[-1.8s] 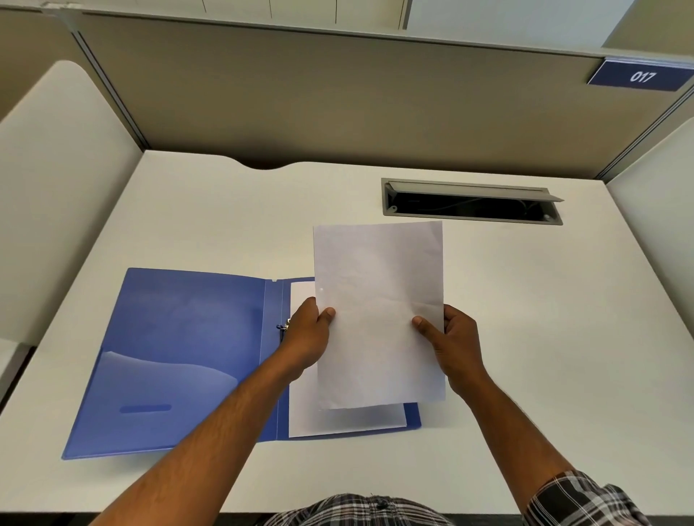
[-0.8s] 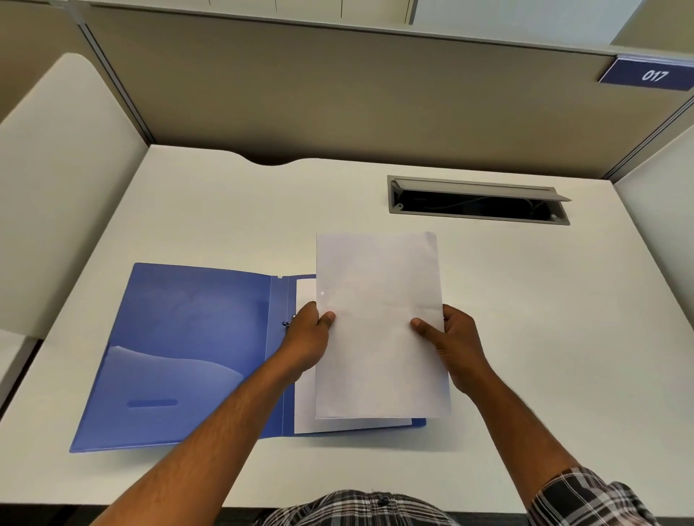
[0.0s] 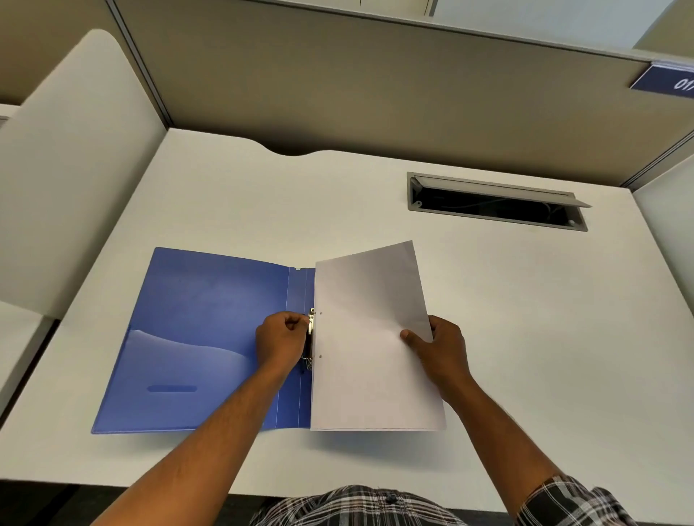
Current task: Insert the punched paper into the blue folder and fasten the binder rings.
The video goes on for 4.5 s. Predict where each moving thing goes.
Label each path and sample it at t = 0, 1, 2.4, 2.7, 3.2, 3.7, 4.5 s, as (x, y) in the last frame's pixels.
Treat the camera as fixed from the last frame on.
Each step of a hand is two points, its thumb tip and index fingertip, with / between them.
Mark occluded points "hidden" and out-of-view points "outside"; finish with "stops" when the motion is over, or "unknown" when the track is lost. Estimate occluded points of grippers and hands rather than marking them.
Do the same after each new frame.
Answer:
left hand: (304, 317)/(307, 323) (315, 317)/(313, 329) (314, 359)/(314, 362) (318, 362)/(311, 361) (310, 353)/(309, 347) (308, 351)/(311, 345) (296, 349)/(298, 352)
right hand: (403, 331)/(408, 324) (398, 330)/(405, 324) (401, 341)/(412, 330) (403, 345)/(417, 332) (416, 349)/(424, 337) (415, 347)/(420, 340) (400, 351)/(402, 342)

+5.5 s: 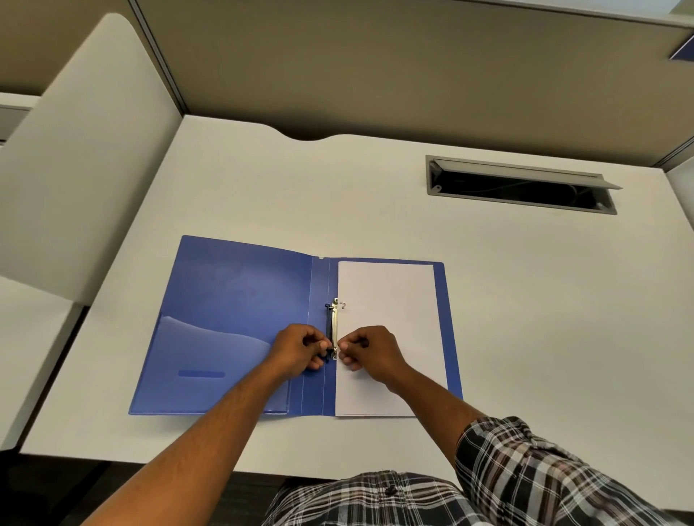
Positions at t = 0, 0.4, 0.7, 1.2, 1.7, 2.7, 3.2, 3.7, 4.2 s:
black plastic binder clamp bar: (329, 328) (329, 328) (329, 328) (329, 328) (329, 328) (329, 328) (389, 298) (404, 291) (412, 287)
left hand: (322, 343)/(324, 346) (325, 343)/(328, 347) (326, 343)/(328, 347) (334, 336)/(335, 340) (359, 323)/(360, 330) (359, 302)/(366, 278) (362, 294)/(372, 281) (375, 289)/(379, 280) (376, 289)/(379, 280)
right hand: (346, 345)/(344, 348) (344, 346)/(345, 350) (342, 344)/(344, 350) (340, 338)/(343, 345) (367, 325)/(368, 331) (372, 341)/(386, 324) (376, 336)/(388, 323) (378, 330)/(385, 317) (381, 324)/(385, 309)

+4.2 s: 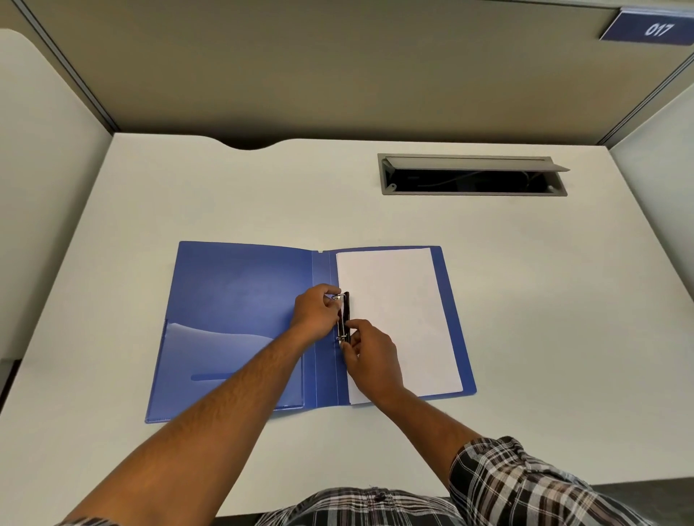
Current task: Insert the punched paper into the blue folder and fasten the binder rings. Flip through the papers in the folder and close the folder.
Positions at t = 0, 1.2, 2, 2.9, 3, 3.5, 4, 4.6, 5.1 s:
blue ring binder folder: (314, 325) (314, 325) (317, 329) (338, 313) stops
white punched paper: (396, 322) (396, 322) (396, 322) (413, 300) (410, 297) (329, 303) (322, 304) (308, 317) (308, 317)
black plastic binder clamp bar: (346, 318) (343, 336) (343, 336) (343, 336) (343, 336) hidden hidden hidden hidden
left hand: (335, 302)/(338, 292) (321, 316)/(320, 303) (176, 327)/(176, 349) (211, 318)/(214, 333) (214, 320)/(206, 319) (226, 320)/(214, 298) (296, 341)/(297, 307) (276, 368)/(277, 337) (269, 353)/(264, 326)
right hand: (343, 339)/(347, 322) (352, 347)/(360, 342) (395, 366)/(418, 346) (423, 349)/(464, 335) (424, 348)/(455, 331) (348, 373)/(350, 344) (350, 391)/(346, 360) (418, 346)/(459, 335) (417, 345)/(459, 334)

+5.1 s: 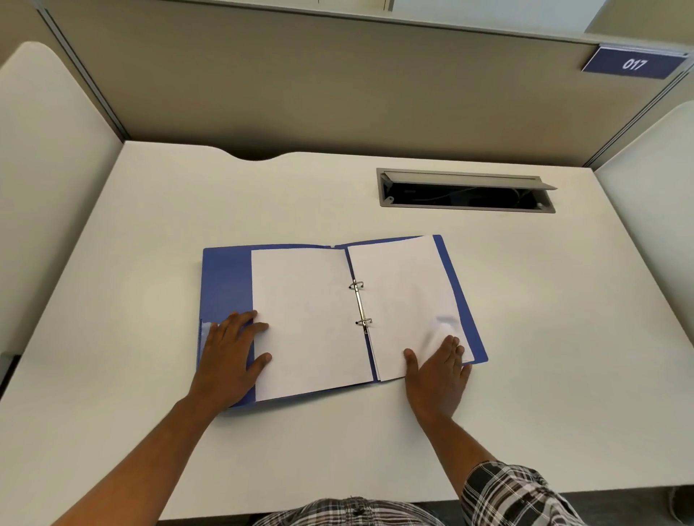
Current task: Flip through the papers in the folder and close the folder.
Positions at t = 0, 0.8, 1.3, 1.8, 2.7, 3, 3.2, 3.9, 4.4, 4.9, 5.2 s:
white punched paper: (410, 305) (409, 305) (316, 302) (306, 329) (306, 329) (306, 329) (306, 329) hidden hidden hidden hidden
white punched paper: hidden hidden (410, 306) (410, 306) (396, 288) (333, 296) (312, 310) (309, 320) stops
white punched paper: hidden hidden hidden hidden (432, 314) (432, 314) (432, 314) (432, 314) (403, 301) (374, 289) (322, 307)
left hand: (267, 353)/(263, 328) (274, 348)/(268, 320) (286, 275)/(286, 298) (259, 314)/(247, 305) (278, 320)/(270, 305) (296, 271)/(299, 286) (292, 285)/(282, 292) (266, 321)/(256, 305) (266, 314)/(257, 304) (297, 279)/(297, 286) (285, 272)/(283, 288)
right hand: (412, 350)/(453, 340) (427, 323)/(434, 324) (312, 361)/(313, 348) (406, 346)/(442, 336) (404, 342)/(421, 330) (349, 369)/(358, 328) (317, 386)/(325, 340) (410, 351)/(459, 347) (409, 349)/(444, 330) (371, 336)/(376, 329) (326, 371)/(325, 356)

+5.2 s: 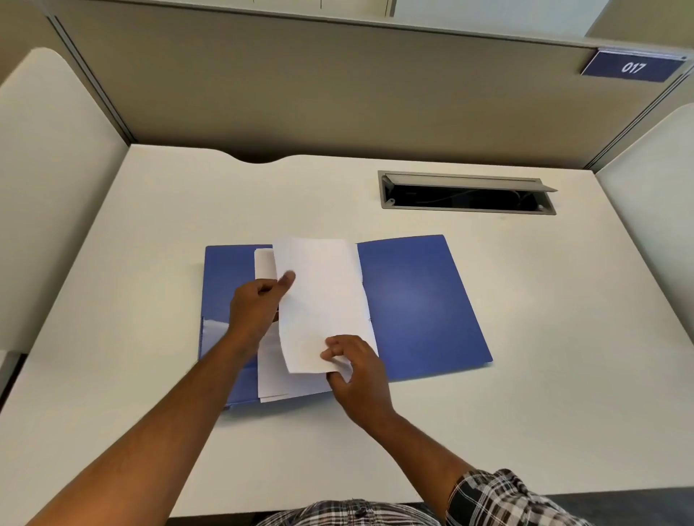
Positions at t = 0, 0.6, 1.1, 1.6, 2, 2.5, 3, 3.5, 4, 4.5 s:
white punched paper: hidden hidden hidden hidden hidden (383, 287) (416, 298) (419, 302) (417, 301) (406, 304)
white punched paper: (323, 306) (309, 322) (310, 321) (310, 318) (318, 306) hidden hidden hidden hidden hidden
left hand: (287, 273)/(285, 289) (268, 314)/(252, 313) (272, 309)/(267, 317) (280, 308)/(275, 305) (297, 286)/(302, 284) (327, 307)/(323, 304) (362, 339)/(357, 308) (368, 325)/(365, 299) (378, 326)/(366, 294) (368, 309)/(351, 291)
right hand: (327, 370)/(326, 356) (337, 369)/(344, 343) (344, 361)/(358, 337) (334, 356)/(353, 330) (309, 379)/(329, 324) (412, 322)/(417, 320) (442, 335)/(451, 328) (436, 338)/(450, 337) (445, 335)/(482, 342) (443, 315)/(458, 304)

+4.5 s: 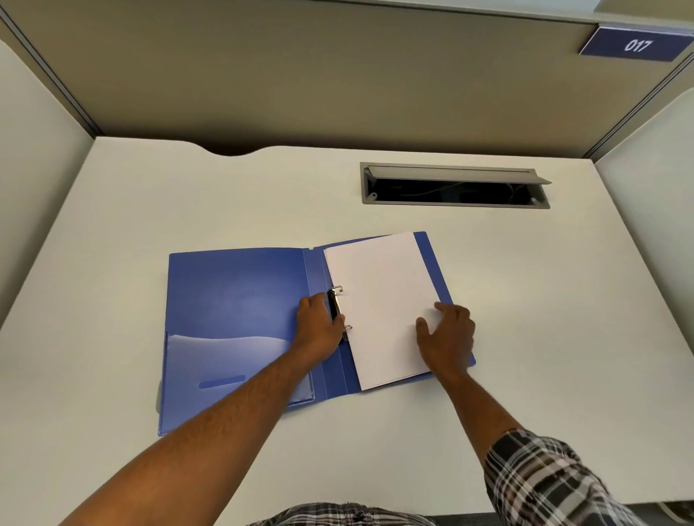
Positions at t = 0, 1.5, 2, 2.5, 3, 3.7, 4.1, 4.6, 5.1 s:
blue ring binder folder: (314, 321) (295, 322) stops
black plastic binder clamp bar: (335, 311) (335, 311) (335, 311) (335, 311) (335, 311) (308, 315) (307, 304) (306, 301) (315, 308)
left hand: (341, 314)/(324, 295) (319, 289)/(314, 285) (316, 284)/(327, 284) (299, 304)/(309, 306) (313, 325)/(316, 331) (306, 314)/(308, 311) (306, 314)/(314, 311) (305, 309)/(312, 314) (313, 300)/(320, 303)
right hand: (422, 320)/(439, 307) (412, 324)/(432, 316) (409, 300)/(426, 294) (396, 309)/(403, 303) (317, 383)/(339, 356) (316, 334)/(322, 327) (321, 317)/(320, 326) (323, 319)/(323, 330) (326, 313)/(327, 313)

